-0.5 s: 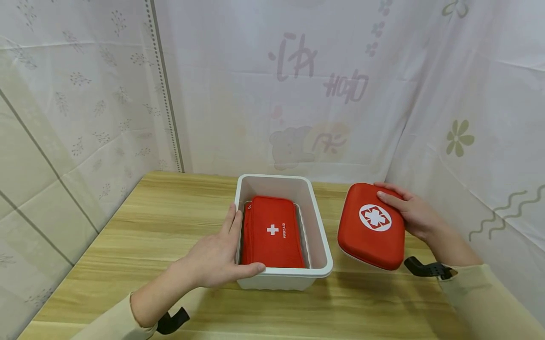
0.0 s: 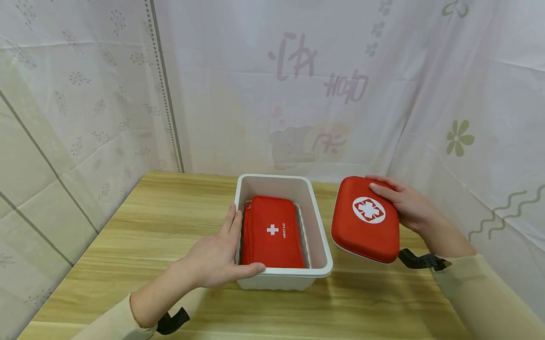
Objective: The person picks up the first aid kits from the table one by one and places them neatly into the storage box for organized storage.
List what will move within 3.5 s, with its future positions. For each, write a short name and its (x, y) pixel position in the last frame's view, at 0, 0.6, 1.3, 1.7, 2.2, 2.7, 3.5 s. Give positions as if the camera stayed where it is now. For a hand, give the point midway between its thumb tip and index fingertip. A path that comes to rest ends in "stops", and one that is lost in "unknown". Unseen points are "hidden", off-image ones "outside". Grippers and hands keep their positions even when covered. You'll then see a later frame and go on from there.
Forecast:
red hard-shell first aid case with round white emblem: (366, 218) (347, 209) (321, 203) (301, 200) (275, 204) (273, 212) (273, 224)
right hand: (378, 184) (357, 173) (330, 166) (310, 161) (278, 167) (276, 177) (284, 191)

